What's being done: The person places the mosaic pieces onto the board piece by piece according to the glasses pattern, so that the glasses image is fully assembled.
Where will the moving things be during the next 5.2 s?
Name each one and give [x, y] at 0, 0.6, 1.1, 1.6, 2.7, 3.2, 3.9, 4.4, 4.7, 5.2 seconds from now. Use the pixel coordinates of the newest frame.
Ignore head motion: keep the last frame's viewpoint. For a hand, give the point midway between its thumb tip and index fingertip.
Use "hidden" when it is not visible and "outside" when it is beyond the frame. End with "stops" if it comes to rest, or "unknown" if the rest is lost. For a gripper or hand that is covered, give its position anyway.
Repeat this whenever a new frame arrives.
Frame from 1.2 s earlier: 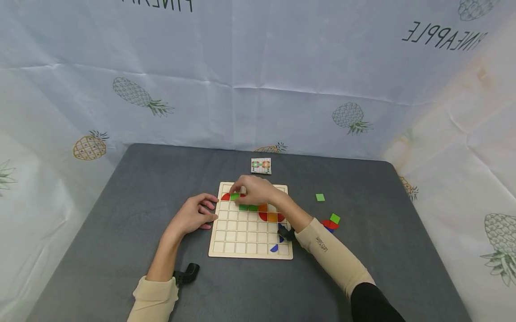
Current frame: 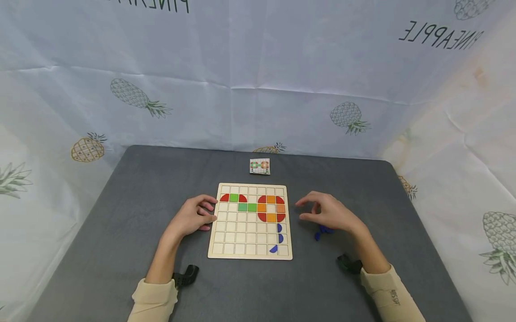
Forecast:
bright green square tile: [334, 218] [334, 218] [335, 218] [336, 218] [292, 203] [257, 199] [226, 205] [223, 206] stops
right hand: [300, 215] [332, 223] [338, 221] [340, 222] [295, 207] [259, 203] [227, 208] [222, 210] stops

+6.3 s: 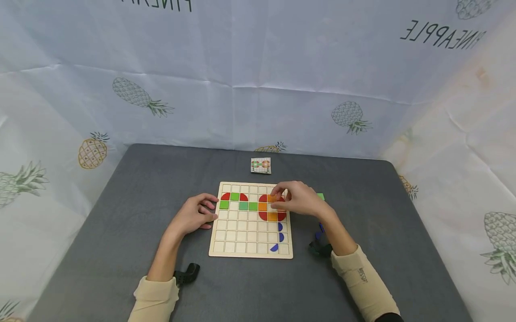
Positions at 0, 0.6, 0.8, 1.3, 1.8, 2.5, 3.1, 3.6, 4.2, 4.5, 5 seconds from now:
red quarter-circle tile: [333, 225] [333, 225] [333, 225] [333, 225] [332, 225] [331, 220] [303, 216] [274, 211] [244, 209] [239, 208] [229, 208]
right hand: [272, 204] [311, 216] [321, 222] [334, 228] [335, 229] [333, 225] [305, 220] [275, 215] [244, 212] [238, 211] [228, 208]

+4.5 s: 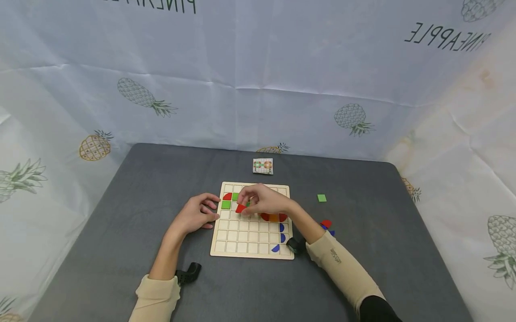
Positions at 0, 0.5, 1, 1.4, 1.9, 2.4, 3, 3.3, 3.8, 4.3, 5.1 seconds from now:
red quarter-circle tile: [240, 208] [231, 208] [225, 210] stops
right hand: [239, 211] [230, 209] [227, 210] [225, 212] [219, 217] [225, 218] [245, 214] [264, 207] [303, 200] [323, 199] [326, 201]

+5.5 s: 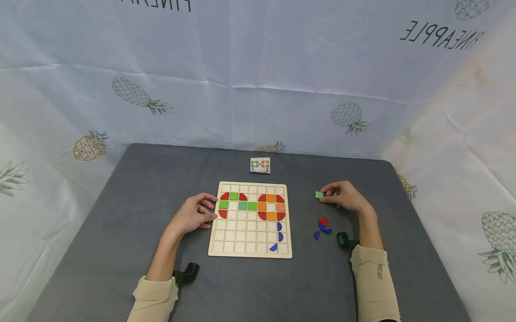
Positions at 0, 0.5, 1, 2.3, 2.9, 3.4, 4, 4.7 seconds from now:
light green square tile: [318, 194] [309, 191] [283, 191] [232, 214] stops
right hand: [322, 198] [312, 195] [285, 196] [232, 218] [235, 219] [265, 210] [312, 218] [326, 225]

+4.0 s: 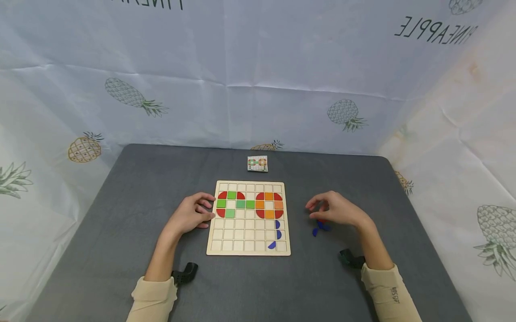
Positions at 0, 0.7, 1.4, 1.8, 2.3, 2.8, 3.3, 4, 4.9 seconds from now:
red quarter-circle tile: hidden [322, 218] [324, 217] [316, 212] [294, 204] [268, 204] [246, 213] [239, 217] [238, 214]
right hand: [309, 216] [324, 223] [326, 222] [317, 217] [293, 209] [266, 208] [247, 216] [238, 220] [239, 216]

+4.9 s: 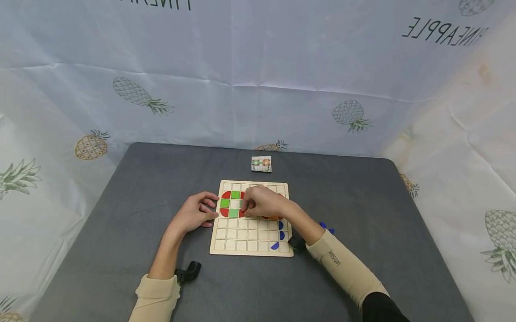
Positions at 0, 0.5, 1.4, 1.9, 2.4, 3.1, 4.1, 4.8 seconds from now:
blue semicircle tile: [322, 224] [322, 224] [322, 224] [322, 224] [323, 224] [319, 220] [288, 236] [264, 221]
right hand: [242, 216] [257, 212] [308, 222] [323, 228] [324, 229] [318, 226] [286, 241] [263, 228]

